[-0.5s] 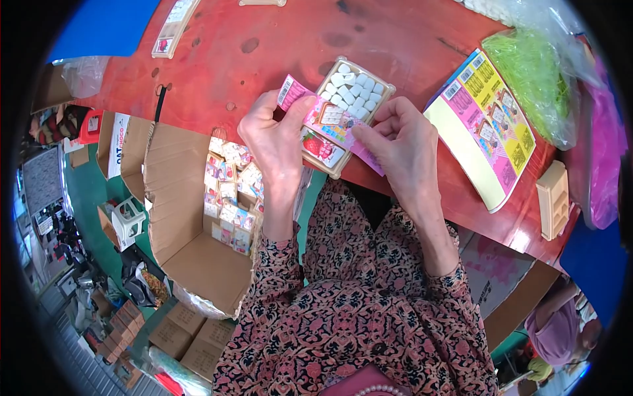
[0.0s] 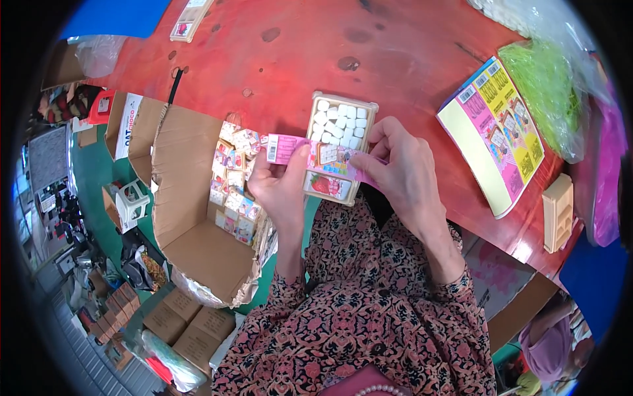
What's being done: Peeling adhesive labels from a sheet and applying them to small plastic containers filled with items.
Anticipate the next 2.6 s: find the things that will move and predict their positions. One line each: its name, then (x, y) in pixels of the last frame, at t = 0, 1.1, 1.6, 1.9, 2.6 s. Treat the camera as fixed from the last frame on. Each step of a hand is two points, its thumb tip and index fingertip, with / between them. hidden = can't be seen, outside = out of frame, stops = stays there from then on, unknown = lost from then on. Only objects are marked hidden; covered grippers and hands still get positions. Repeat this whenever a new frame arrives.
beige plastic candy container: (337, 148) (311, 173) (381, 204) (394, 282) (386, 283)
pink adhesive label: (331, 158) (314, 198) (316, 222) (381, 251) (380, 263)
left hand: (299, 147)/(299, 147) (296, 212)/(267, 166) (328, 240)/(311, 204) (333, 270)/(336, 255) (370, 262)/(378, 233)
right hand: (359, 156)/(376, 146) (358, 191)/(379, 181) (376, 230)/(369, 211) (389, 267)/(385, 243) (390, 280)/(387, 264)

